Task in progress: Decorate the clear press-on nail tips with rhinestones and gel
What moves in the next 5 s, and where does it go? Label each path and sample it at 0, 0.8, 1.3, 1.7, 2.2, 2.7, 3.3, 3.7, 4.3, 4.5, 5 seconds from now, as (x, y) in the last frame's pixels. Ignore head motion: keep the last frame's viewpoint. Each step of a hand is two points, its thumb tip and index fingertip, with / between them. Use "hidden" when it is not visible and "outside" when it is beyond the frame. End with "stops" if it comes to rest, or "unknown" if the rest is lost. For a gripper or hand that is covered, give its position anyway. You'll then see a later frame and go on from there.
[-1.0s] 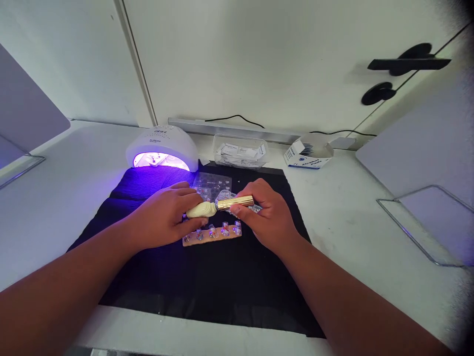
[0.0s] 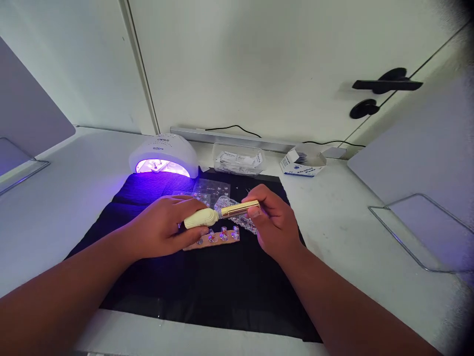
cream gel polish bottle: (202, 219) (201, 219) (196, 212) (196, 212) (196, 215) (189, 214) stops
gold gel brush cap: (239, 208) (251, 201) (243, 213) (232, 221) (234, 215) (237, 213) stops
left hand: (207, 228)/(206, 223) (205, 228)/(204, 223) (202, 222)/(204, 214) (203, 221)/(205, 214) (203, 226)/(206, 216) (196, 225)/(199, 212) (197, 223)/(206, 198) (198, 223)/(207, 199) (200, 225)/(212, 200) stops
right hand: (247, 206)/(242, 209) (261, 191)/(256, 200) (250, 199)/(250, 211) (237, 208)/(241, 220) (238, 204)/(243, 215) (243, 201)/(247, 211) stops

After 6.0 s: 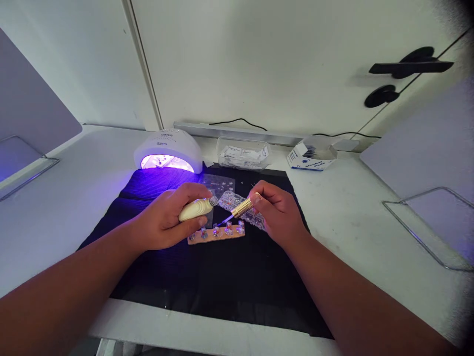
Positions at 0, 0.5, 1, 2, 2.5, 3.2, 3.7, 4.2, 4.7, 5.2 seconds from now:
cream gel polish bottle: (197, 208) (197, 208) (196, 206) (210, 251) (222, 325) (203, 229) (200, 209) (202, 216) stops
gold gel brush cap: (242, 208) (243, 207) (243, 207) (244, 206) (243, 205) (250, 202) (268, 193) (262, 196) (237, 207) (240, 206)
left hand: (204, 220)/(213, 200) (203, 219)/(212, 200) (203, 218)/(214, 199) (206, 249)/(227, 236) (217, 300)/(202, 307) (214, 245)/(226, 213) (210, 220)/(213, 208) (210, 227)/(207, 221) (210, 227)/(212, 218) (209, 228)/(207, 222)
right hand: (249, 194)/(252, 205) (249, 194)/(253, 205) (249, 193)/(252, 206) (249, 193)/(252, 204) (251, 192)/(253, 203) (256, 189)/(256, 200) (281, 182)/(272, 193) (275, 187)/(265, 196) (243, 202)/(242, 209) (246, 200)/(245, 207)

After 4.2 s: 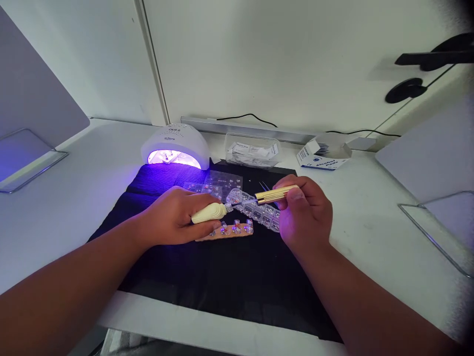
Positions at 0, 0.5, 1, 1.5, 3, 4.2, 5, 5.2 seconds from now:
cream gel polish bottle: (210, 213) (212, 215) (212, 215) (208, 205) (204, 196) stops
gold gel brush cap: (274, 195) (247, 205) (250, 204) (269, 191) (247, 206) (249, 209) (248, 209) (255, 208)
left hand: (219, 225)/(214, 219) (218, 224)/(219, 215) (217, 225)/(214, 219) (215, 216)/(214, 208) (213, 205)/(209, 204) stops
right hand: (288, 185)/(277, 194) (253, 200)/(252, 207) (256, 198)/(255, 206) (278, 181)/(273, 193) (254, 195)/(257, 205) (255, 197)/(259, 206) (255, 198)/(258, 207) (260, 196)/(262, 206)

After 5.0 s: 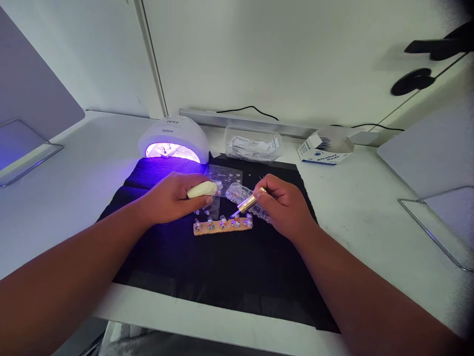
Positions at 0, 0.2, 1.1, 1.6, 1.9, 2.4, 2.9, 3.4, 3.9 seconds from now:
cream gel polish bottle: (203, 189) (203, 189) (203, 189) (203, 190) (203, 190) (204, 189) (206, 192) (207, 196) (208, 198)
gold gel brush cap: (248, 203) (255, 202) (250, 199) (247, 200) (259, 198) (272, 176) (260, 180) (256, 183) (244, 191)
left hand: (211, 198)/(208, 198) (211, 199)/(208, 198) (212, 199)/(209, 198) (212, 199)/(211, 198) (212, 199)/(210, 198) (214, 198)/(213, 194) (213, 201)/(218, 190) (214, 204)/(218, 195) (216, 207)/(219, 198)
right hand: (255, 191)/(258, 201) (260, 189)/(262, 200) (257, 189)/(260, 198) (255, 188)/(259, 200) (264, 182)/(267, 196) (281, 164)/(274, 180) (271, 171)/(266, 182) (265, 173)/(262, 185) (249, 189)/(246, 191)

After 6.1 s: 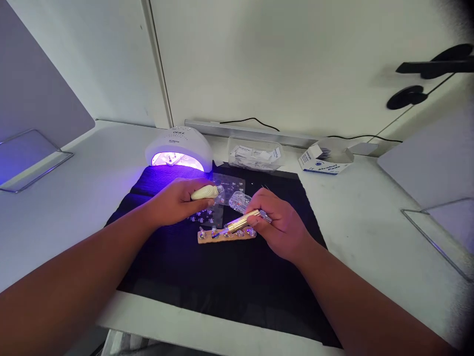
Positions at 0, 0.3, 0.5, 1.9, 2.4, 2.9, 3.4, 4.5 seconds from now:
gold gel brush cap: (239, 222) (242, 217) (242, 222) (243, 216) (243, 218) (250, 212) (242, 216) (258, 202)
left hand: (215, 201)/(212, 200) (215, 200)/(212, 199) (216, 201)/(212, 201) (216, 202)/(211, 202) (217, 202)/(213, 202) (215, 193)/(207, 194) (216, 196)/(208, 196) (212, 190)/(209, 190)
right hand: (245, 213)/(247, 219) (247, 210)/(248, 215) (248, 214)/(249, 219) (249, 208)/(248, 215) (248, 208)/(249, 216) (258, 202)/(257, 213) (247, 206)/(248, 215) (268, 190)/(267, 204)

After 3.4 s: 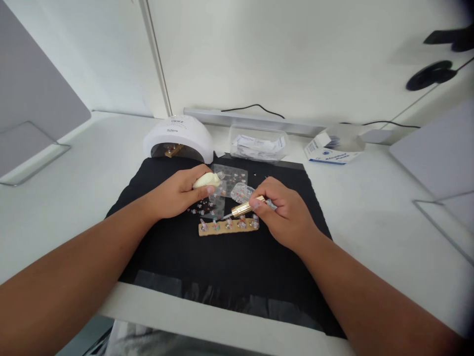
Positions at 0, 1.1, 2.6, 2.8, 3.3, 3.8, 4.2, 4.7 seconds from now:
cream gel polish bottle: (207, 181) (207, 178) (194, 174) stops
gold gel brush cap: (244, 208) (261, 194) (270, 159) (226, 171) (155, 142) (161, 147) (162, 148) (164, 149)
blue-purple tweezers: hidden (291, 200) (291, 200) (291, 200) (291, 200) (292, 197) (299, 197) (327, 192)
left hand: (216, 188)/(209, 188) (212, 182)/(209, 182) (286, 185)/(271, 189) (246, 174)/(242, 188) (157, 150)/(158, 153) (164, 154)/(165, 158) stops
right hand: (249, 198)/(250, 207) (272, 181)/(271, 195) (300, 161)/(276, 180) (249, 175)/(233, 184) (302, 183)/(294, 177) (295, 200)/(285, 212) (302, 202)/(294, 209) (333, 191)/(330, 196)

